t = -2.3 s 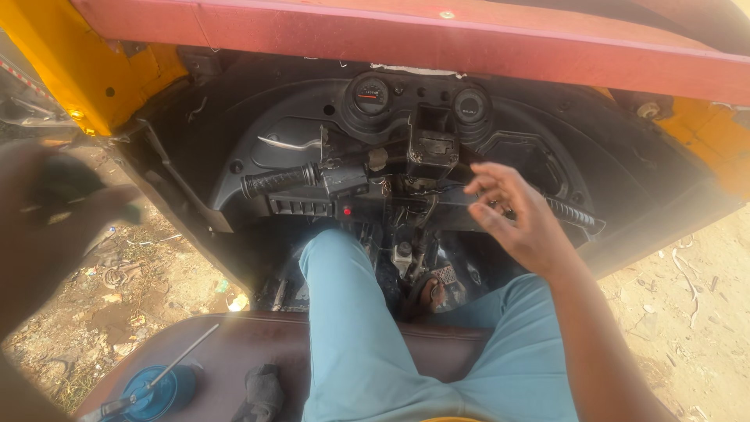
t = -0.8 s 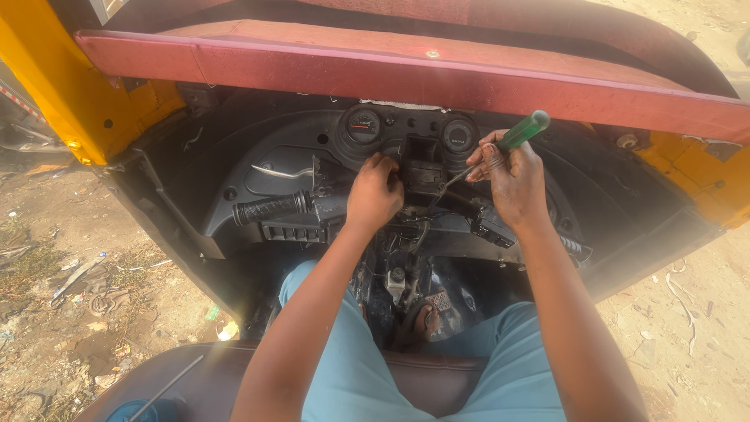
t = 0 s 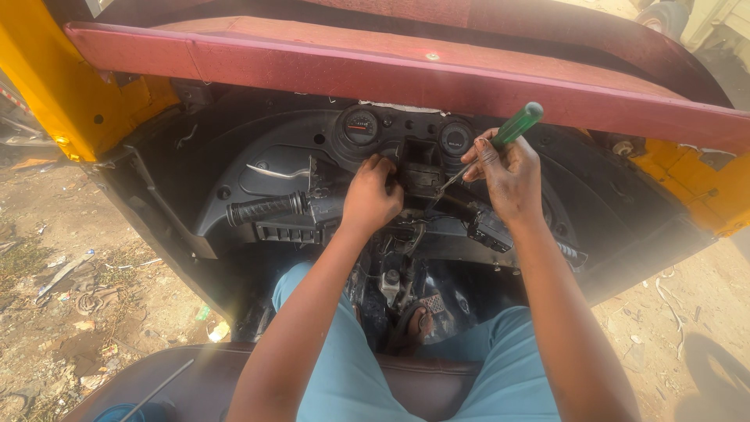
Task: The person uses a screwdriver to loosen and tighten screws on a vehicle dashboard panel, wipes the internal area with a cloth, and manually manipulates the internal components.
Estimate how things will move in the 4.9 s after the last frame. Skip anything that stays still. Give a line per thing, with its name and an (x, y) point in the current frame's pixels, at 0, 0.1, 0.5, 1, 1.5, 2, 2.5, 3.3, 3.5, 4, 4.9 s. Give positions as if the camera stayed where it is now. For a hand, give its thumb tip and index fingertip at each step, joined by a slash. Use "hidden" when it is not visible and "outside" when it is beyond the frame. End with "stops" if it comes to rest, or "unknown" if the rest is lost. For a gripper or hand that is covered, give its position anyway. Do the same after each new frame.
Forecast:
green-handled screwdriver: (490, 148) (489, 147) (483, 147) (475, 134) (491, 141) hidden hidden (483, 125) (477, 127) (477, 135) hidden
left hand: (391, 185)/(392, 173) (391, 184)/(392, 172) (392, 183)/(393, 168) (433, 145)/(439, 118) (567, 50)/(570, 72) (561, 82)/(537, 42) (544, 48)/(529, 66) (539, 48)/(520, 47) (521, 58)/(511, 49) (523, 57)/(514, 40) (544, 77)/(556, 49)
right hand: (480, 141)/(476, 143) (478, 140)/(475, 141) (462, 143)/(468, 145) (452, 123)/(466, 150) (473, 146)/(464, 128) (443, 149)/(453, 121) (451, 158)/(448, 143) (465, 146)/(460, 125) (459, 146)/(465, 129) (464, 157)/(455, 138) (470, 146)/(475, 128)

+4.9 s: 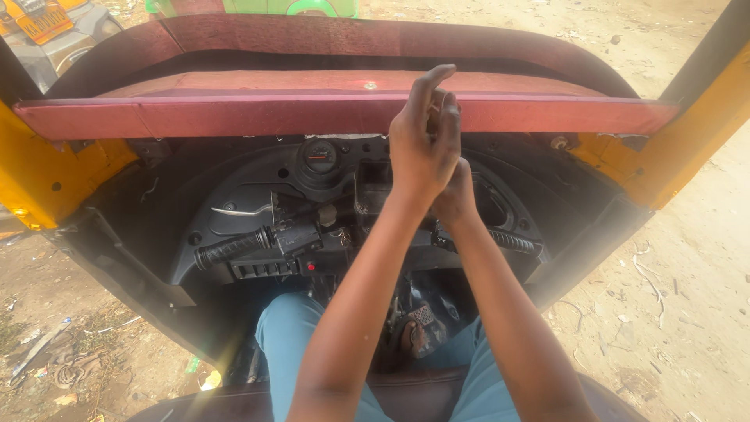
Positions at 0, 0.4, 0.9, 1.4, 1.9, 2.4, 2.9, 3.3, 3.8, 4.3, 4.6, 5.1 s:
green-handled screwdriver: hidden hidden hidden hidden (414, 166) (414, 159) (418, 161) (423, 160) (416, 165) (415, 150) stops
left hand: (450, 104)/(455, 79) (452, 98)/(448, 68) (447, 98)/(440, 72) (449, 93)/(453, 95) (444, 77)/(456, 103) (449, 78)/(455, 103) (458, 75)/(441, 116) (475, 82)/(462, 109) (482, 101)/(458, 138) (459, 84)/(453, 103) (452, 44)/(433, 95) (459, 95)/(451, 119)
right hand: (413, 168)/(416, 151) (395, 188)/(390, 161) (396, 183)/(394, 158) (414, 166)/(411, 143) (400, 182)/(390, 168) (402, 176)/(391, 166) (391, 169)/(400, 149) (403, 160)/(402, 142) (401, 172)/(397, 146) (400, 143)/(401, 137) (386, 146)/(392, 130) (393, 129)/(386, 126)

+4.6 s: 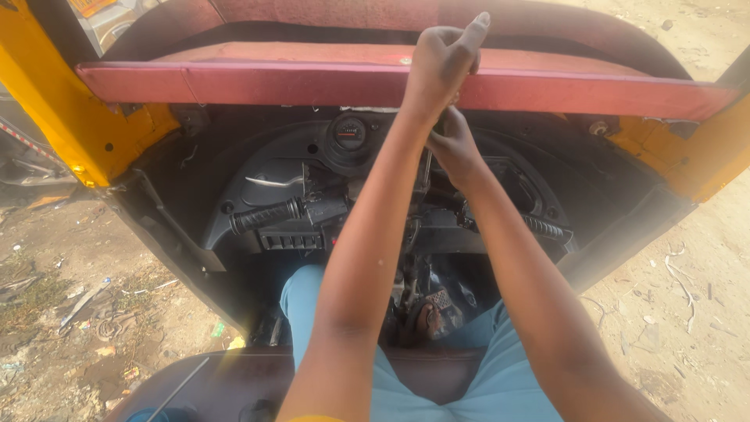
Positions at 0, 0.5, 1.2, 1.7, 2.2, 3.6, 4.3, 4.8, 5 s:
green-handled screwdriver: (441, 121) (444, 125) (450, 130) (437, 129) (424, 128) (441, 138) (455, 130) (465, 123) (452, 142)
left hand: (487, 20)/(464, 73) (491, 72)/(481, 97) (505, 37)/(476, 78) (470, 41)/(466, 85) (454, 17)/(437, 79) (498, 53)/(475, 103) (465, 61)/(465, 75) (541, 43)/(523, 62) (516, 83)/(503, 105)
right hand: (412, 124)/(419, 109) (420, 108)/(412, 105) (422, 125)/(428, 125) (411, 126)/(414, 130) (426, 130)/(408, 127) (435, 139)/(428, 126) (415, 145)/(410, 140) (446, 116)/(459, 98) (438, 146)/(429, 134)

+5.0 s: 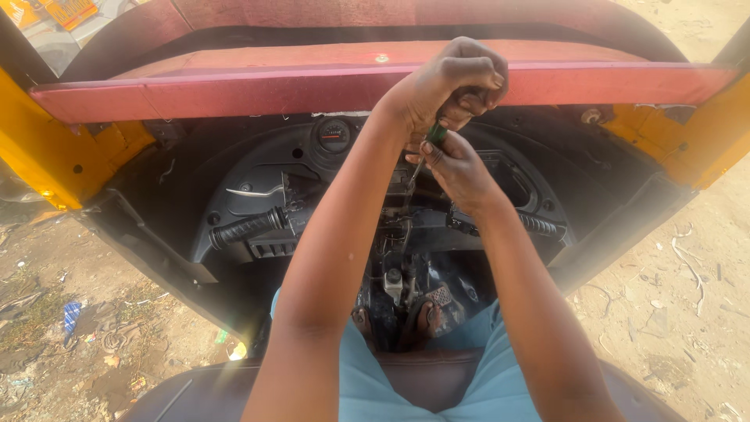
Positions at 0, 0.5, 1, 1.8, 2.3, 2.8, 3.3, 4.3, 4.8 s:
green-handled screwdriver: (435, 137) (432, 141) (430, 144) hidden hidden hidden (403, 130) hidden hidden
left hand: (496, 71)/(484, 96) (449, 46)/(448, 68) (495, 49)/(483, 74) (439, 62)/(433, 53) (441, 60)/(440, 83) (451, 48)/(440, 85) (419, 60)/(432, 68) (433, 42)/(429, 57) (468, 58)/(459, 71)
right hand: (422, 141)/(412, 129) (404, 137)/(393, 130) (405, 130)/(408, 117) (392, 137)/(386, 131) (404, 149)/(401, 141) (413, 153)/(409, 141) (403, 129)/(388, 121) (396, 132)/(398, 129) (421, 142)/(410, 135)

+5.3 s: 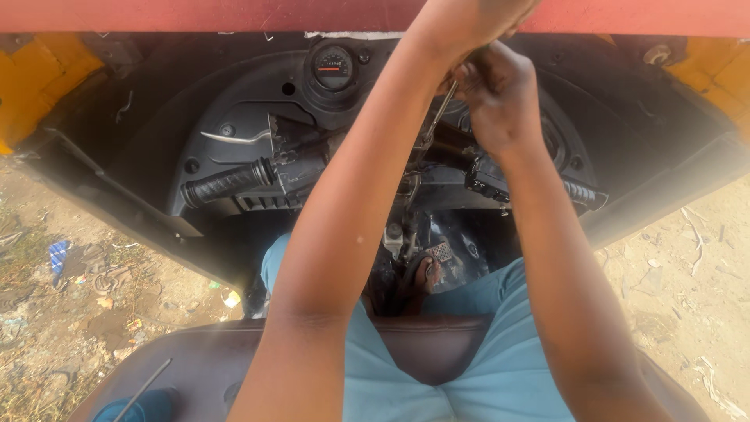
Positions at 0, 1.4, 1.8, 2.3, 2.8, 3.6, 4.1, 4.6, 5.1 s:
green-handled screwdriver: (461, 73) (467, 64) (479, 81) hidden hidden (468, 81) (465, 79) (462, 76) (451, 59)
left hand: outside/(512, 6) outside outside/(563, 41) outside outside outside/(542, 25) outside outside outside
right hand: (457, 64)/(449, 62) (458, 65)/(451, 49) (474, 89)/(460, 63) (452, 82)/(450, 57) (440, 98)/(436, 85) (464, 87)/(445, 75) (436, 81)/(427, 69) (452, 90)/(447, 75) (449, 59)/(435, 47)

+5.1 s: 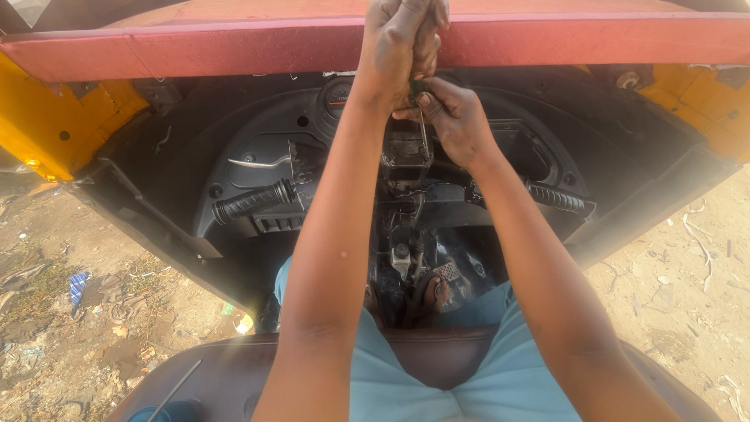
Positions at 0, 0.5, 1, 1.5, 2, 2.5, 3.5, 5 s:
green-handled screwdriver: (417, 94) (429, 104) (432, 102) (436, 101) (439, 99) (437, 103) (433, 110) (425, 102)
left hand: outside/(438, 25) (480, 15)/(475, 68) (476, 16)/(463, 32) outside/(488, 31) (506, 23)/(497, 68) outside/(472, 23) (502, 10)/(492, 52) (469, 5)/(463, 50)
right hand: (416, 94)/(405, 85) (426, 116)/(419, 100) (420, 110)/(433, 111) (434, 103)/(432, 98) (436, 106)/(430, 82) (425, 114)/(425, 113) (432, 109)/(425, 100) (423, 108)/(414, 94)

